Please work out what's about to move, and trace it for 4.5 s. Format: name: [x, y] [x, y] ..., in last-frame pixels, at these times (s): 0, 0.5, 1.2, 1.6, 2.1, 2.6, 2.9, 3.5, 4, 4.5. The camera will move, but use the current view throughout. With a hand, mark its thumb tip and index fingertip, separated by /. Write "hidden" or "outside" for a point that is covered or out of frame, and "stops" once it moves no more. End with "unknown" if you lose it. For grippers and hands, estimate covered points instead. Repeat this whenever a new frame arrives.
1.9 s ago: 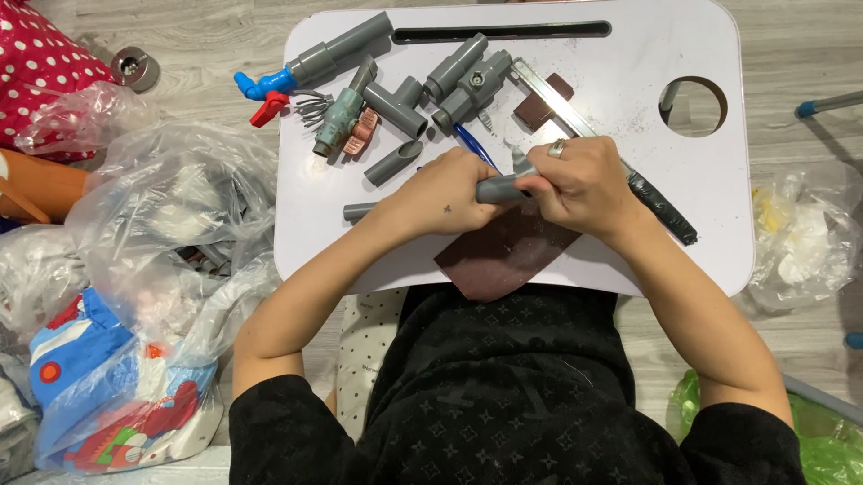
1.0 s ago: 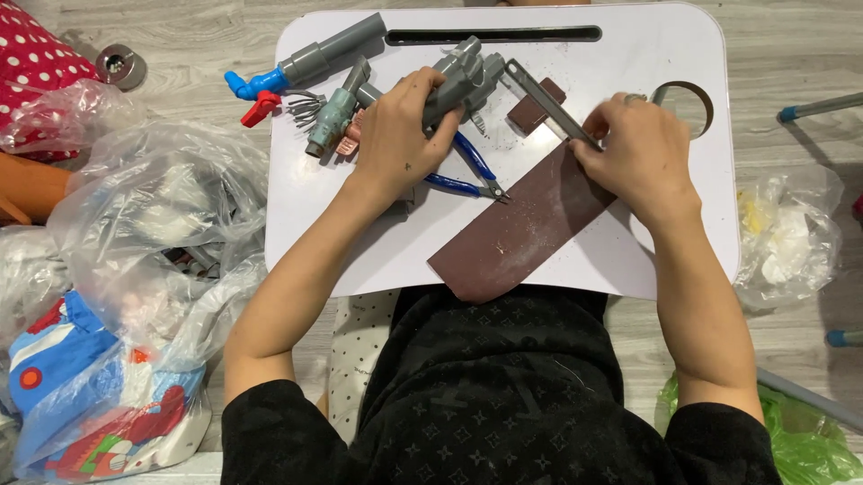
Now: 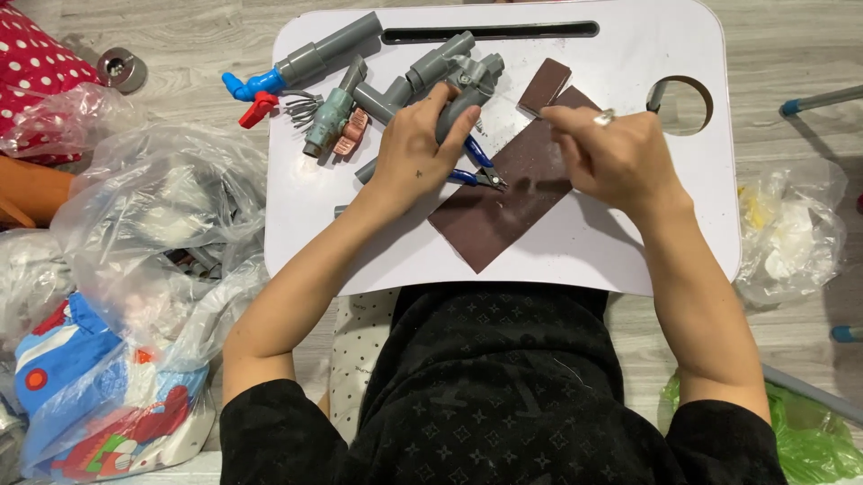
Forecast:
gray PVC pipe piece with cut end: [461, 108] [450, 102] [432, 98] [431, 98] [430, 98] [428, 100] [429, 98] [425, 98] [430, 93] [431, 92]
left hand: [472, 113]/[461, 102] [455, 116]/[441, 113] [438, 110]/[417, 107] [438, 109]/[415, 115] [434, 110]/[414, 117] [431, 109]/[413, 104] [433, 108]/[412, 108] [428, 109]/[405, 113] [432, 104]/[408, 106] [434, 111]/[410, 107]
right hand: [567, 126]/[548, 110] [557, 120]/[535, 100] [553, 116]/[541, 99] [555, 114]/[541, 106] [554, 112]/[544, 104] [552, 116]/[539, 108] [555, 113]/[538, 103] [552, 115]/[539, 108] [551, 113]/[538, 105] [541, 111]/[532, 113]

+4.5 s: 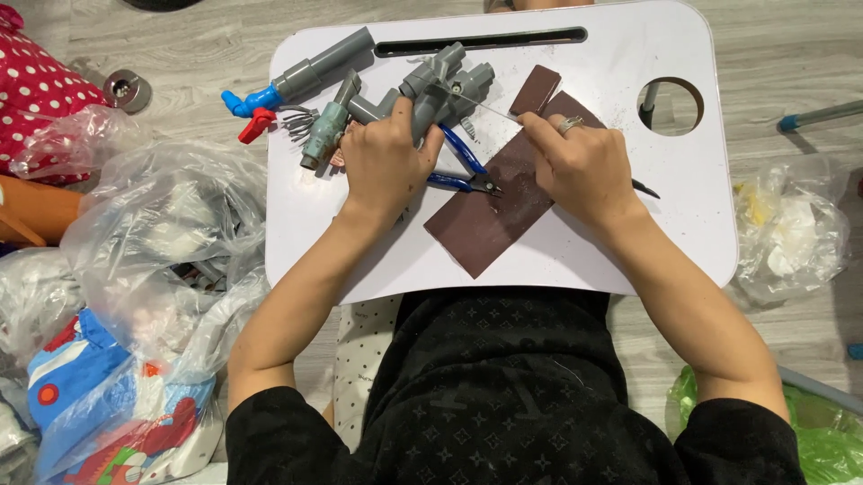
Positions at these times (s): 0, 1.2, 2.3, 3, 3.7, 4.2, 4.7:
gray PVC pipe piece with cut end: [427, 108] [439, 113] [396, 89] [455, 139] [397, 100] [424, 137] [451, 144]
left hand: [430, 125]/[407, 122] [454, 120]/[425, 108] [413, 88]/[406, 101] [472, 141]/[450, 143] [413, 99]/[400, 123] [456, 138]/[425, 152] [470, 147]/[445, 142]
right hand: [534, 122]/[525, 125] [530, 125]/[524, 128] [538, 120]/[529, 117] [528, 131]/[523, 126] [545, 133]/[537, 134] [532, 135]/[529, 125] [522, 134]/[523, 131]

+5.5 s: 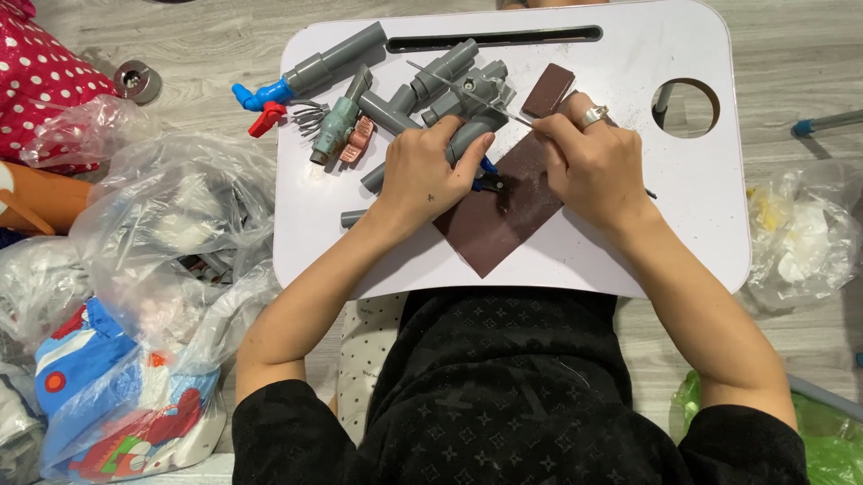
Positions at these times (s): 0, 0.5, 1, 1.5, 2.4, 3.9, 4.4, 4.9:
gray PVC pipe piece with cut end: [468, 136] [464, 140] [462, 130] [447, 120] [468, 133] [430, 104] [422, 96] [451, 118]
long metal file with black handle: [531, 127] [533, 127] [535, 127] [542, 123] [530, 123] [525, 111] [535, 104] [527, 115]
left hand: [487, 136]/[463, 137] [484, 148]/[453, 150] [488, 133]/[466, 143] [475, 120]/[452, 127] [487, 130]/[460, 139] [450, 100]/[428, 113] [432, 97]/[415, 100] [465, 120]/[442, 126]
right hand: [544, 127]/[540, 130] [536, 125]/[536, 132] [548, 128]/[546, 131] [555, 123]/[551, 127] [545, 122]/[543, 129] [568, 126]/[525, 95] [571, 116]/[564, 98] [559, 127]/[554, 113]

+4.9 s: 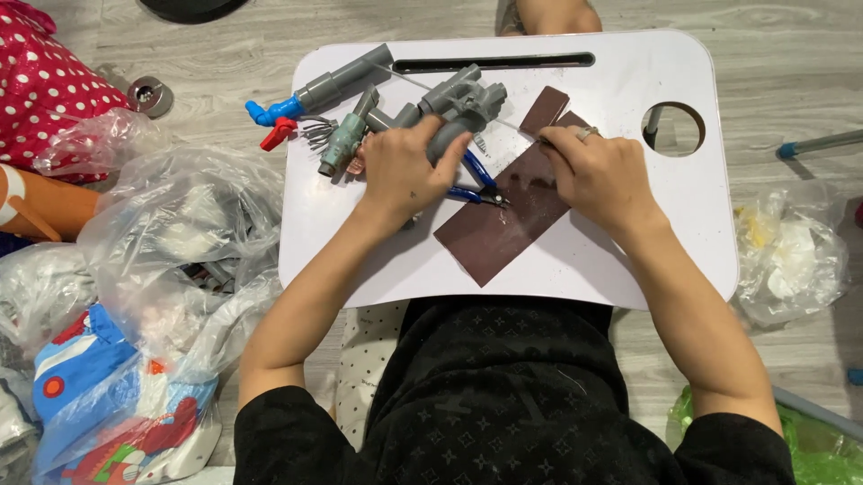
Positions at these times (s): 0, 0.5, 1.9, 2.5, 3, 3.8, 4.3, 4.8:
gray PVC pipe piece with cut end: [450, 132] [416, 109] [427, 116] [462, 145] [454, 140] [462, 147] [438, 128] [420, 111]
long metal file with black handle: [522, 131] [539, 123] [531, 119] [513, 135] [517, 131] [511, 133] [515, 127] [530, 122]
left hand: [463, 134]/[442, 140] [426, 108]/[407, 107] [443, 113]/[425, 126] [482, 149]/[455, 137] [472, 143]/[446, 137] [481, 152]/[456, 144] [451, 122]/[429, 124] [425, 103]/[406, 105]
right hand: [552, 142]/[547, 129] [573, 133]/[568, 124] [568, 127]/[561, 126] [549, 146]/[545, 141] [556, 143]/[553, 137] [550, 147]/[545, 142] [560, 141]/[558, 136] [571, 130]/[567, 130]

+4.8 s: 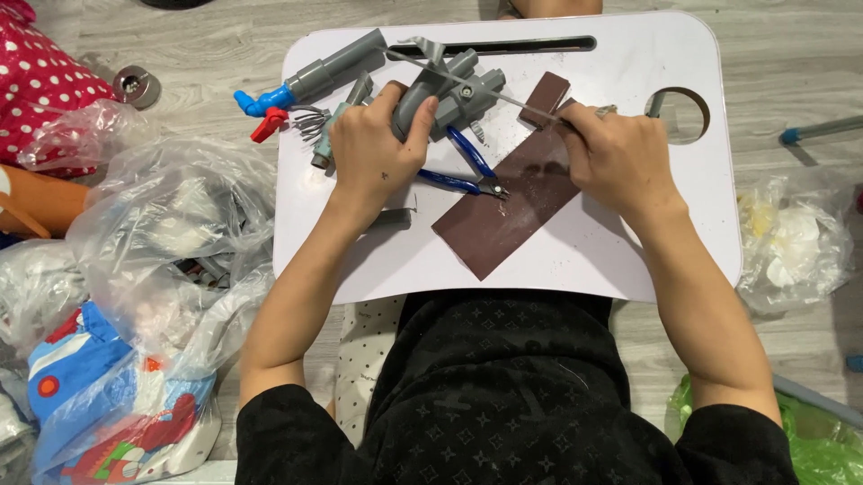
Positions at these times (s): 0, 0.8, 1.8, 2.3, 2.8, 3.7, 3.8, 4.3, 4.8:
gray PVC pipe piece with cut end: [417, 100] [359, 73] [460, 134] [459, 135] [458, 134] [443, 120] [456, 128] [446, 121] [438, 115]
long metal file with black handle: [531, 110] [539, 98] [511, 118] [514, 119] [510, 120] [521, 114] [513, 116] [522, 114] [529, 116]
left hand: [422, 91]/[402, 93] [375, 74]/[366, 73] [478, 139]/[452, 127] [479, 137]/[454, 133] [476, 142]/[452, 137] [466, 119]/[438, 116] [480, 133]/[451, 127] [465, 123]/[437, 123] [458, 115]/[430, 118]
right hand: [574, 119]/[570, 119] [589, 107]/[575, 120] [551, 134]/[549, 128] [550, 134]/[549, 127] [550, 136]/[549, 131] [558, 131]/[558, 123] [547, 136]/[548, 131] [555, 133]/[559, 129] [557, 128]/[568, 132]

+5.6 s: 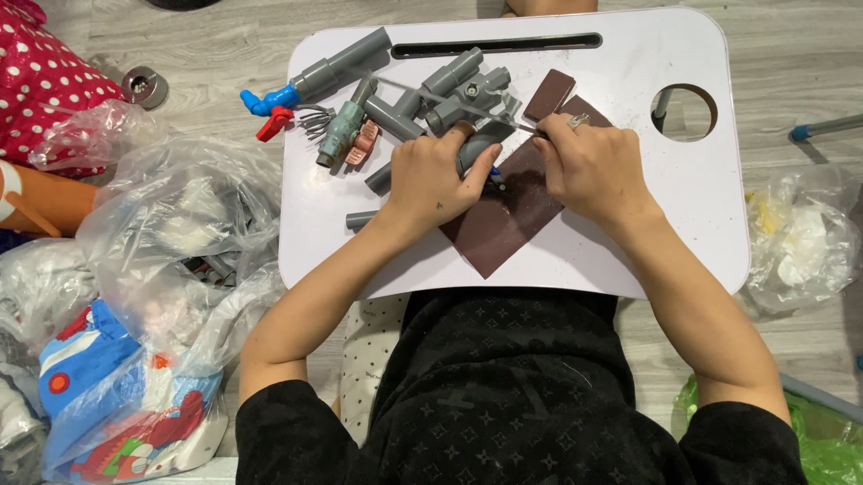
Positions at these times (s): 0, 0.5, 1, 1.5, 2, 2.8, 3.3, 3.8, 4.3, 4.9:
gray PVC pipe piece with cut end: [479, 143] [462, 131] [470, 134] [473, 135] [465, 132] [452, 119] [433, 108] [440, 112] [433, 109] [467, 133]
long metal file with black handle: [512, 124] [524, 119] [512, 113] [511, 116] [515, 117] [519, 113] [528, 109] [529, 111] [533, 109] [520, 115]
left hand: [497, 150]/[469, 136] [489, 134]/[460, 132] [490, 135]/[462, 132] [489, 135]/[462, 133] [482, 132]/[457, 136] [471, 121]/[445, 120] [453, 106]/[427, 113] [456, 112]/[436, 121] [451, 105]/[428, 112] [487, 137]/[463, 135]
right hand: [540, 135]/[550, 135] [555, 137]/[561, 130] [550, 134]/[555, 130] [548, 135]/[551, 133] [551, 131]/[556, 132] [555, 131]/[561, 128] [560, 125]/[569, 124] [562, 130]/[569, 131] [565, 123]/[573, 123] [559, 133]/[564, 131]

